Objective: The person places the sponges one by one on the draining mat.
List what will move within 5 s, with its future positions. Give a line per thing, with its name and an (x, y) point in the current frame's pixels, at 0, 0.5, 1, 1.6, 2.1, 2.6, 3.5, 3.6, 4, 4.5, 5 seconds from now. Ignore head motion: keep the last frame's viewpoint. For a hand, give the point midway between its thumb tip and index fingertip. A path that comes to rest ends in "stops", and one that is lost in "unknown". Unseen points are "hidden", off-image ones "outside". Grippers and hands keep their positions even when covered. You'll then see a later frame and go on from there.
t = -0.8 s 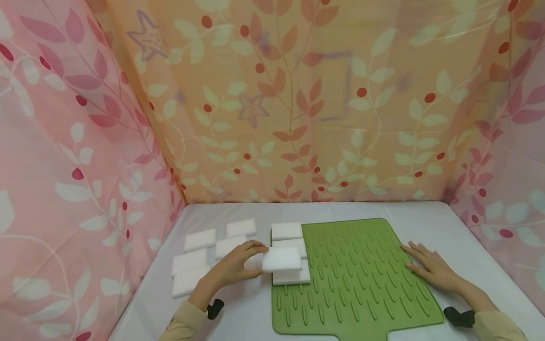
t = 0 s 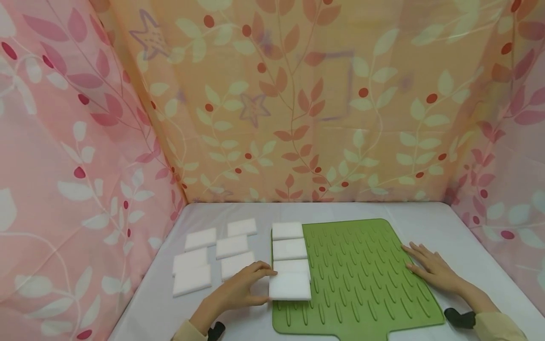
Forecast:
white rectangular sponge: (290, 286) (293, 298) stops
left hand: (273, 289) (276, 302) (277, 304) (271, 299) (246, 275) (231, 261) (216, 249) (214, 248) (206, 241) (200, 240) (197, 239)

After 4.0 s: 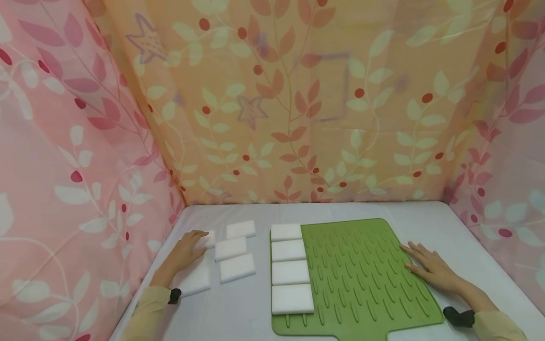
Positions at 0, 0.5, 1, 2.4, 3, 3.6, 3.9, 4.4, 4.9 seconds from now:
white rectangular sponge: (208, 239) (208, 239) (208, 239) (201, 233) (214, 228) (226, 229) (234, 228) (247, 228) (257, 229)
left hand: (205, 243) (199, 242) (196, 241) (195, 235) (209, 230) (222, 230) (230, 230) (244, 229) (252, 230)

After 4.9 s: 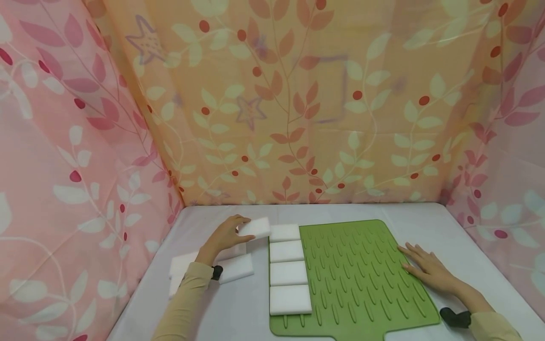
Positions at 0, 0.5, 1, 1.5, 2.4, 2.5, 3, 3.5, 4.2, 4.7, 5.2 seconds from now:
white rectangular sponge: (255, 228) (262, 229) (272, 228) (284, 228) (303, 225) (306, 223) (314, 223) (321, 226) (320, 231) stops
left hand: (251, 231) (258, 231) (268, 230) (281, 229) (299, 226) (301, 225) (310, 224) (317, 227) (317, 231) (316, 231) (309, 229)

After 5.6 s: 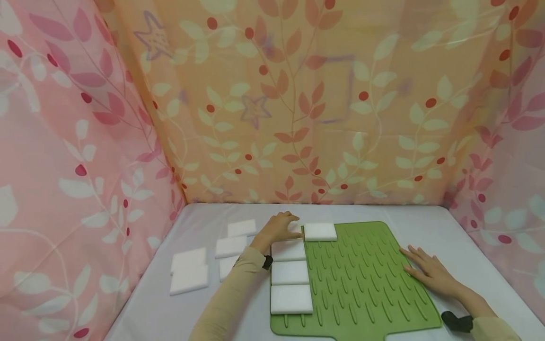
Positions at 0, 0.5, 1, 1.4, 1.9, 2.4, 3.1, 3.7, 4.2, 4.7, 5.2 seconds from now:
white rectangular sponge: (242, 228) (242, 228) (242, 228) (242, 228) (242, 228) (242, 228) (247, 224) (253, 219) (259, 218) (269, 219) (282, 224)
left hand: (300, 229) (286, 229) (268, 228) (253, 227) (244, 227) (241, 230) (241, 227) (248, 221) (254, 220) (265, 222) (277, 226)

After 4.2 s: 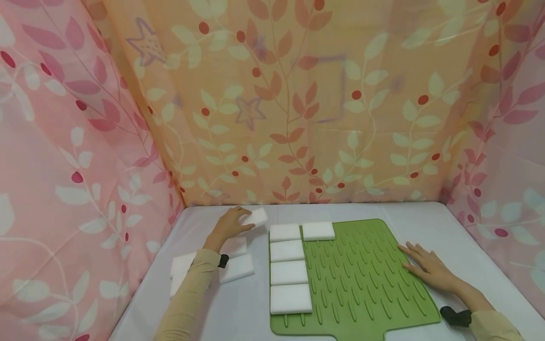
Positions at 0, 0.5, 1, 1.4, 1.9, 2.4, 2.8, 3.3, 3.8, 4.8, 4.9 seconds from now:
white rectangular sponge: (254, 219) (264, 220) (278, 224) (288, 229) (302, 236) (317, 238) (323, 242) (324, 246) stops
left hand: (252, 221) (262, 222) (275, 227) (285, 231) (301, 236) (315, 240) (323, 244) (324, 248) (324, 249) (317, 245) (314, 245)

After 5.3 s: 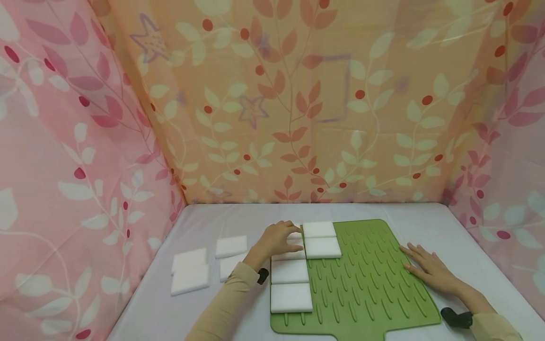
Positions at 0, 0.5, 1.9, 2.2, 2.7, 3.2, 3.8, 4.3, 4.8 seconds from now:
left hand: (302, 242) (281, 238) (225, 244) (214, 247) (197, 252) (186, 261) (176, 266) (177, 267) (175, 258)

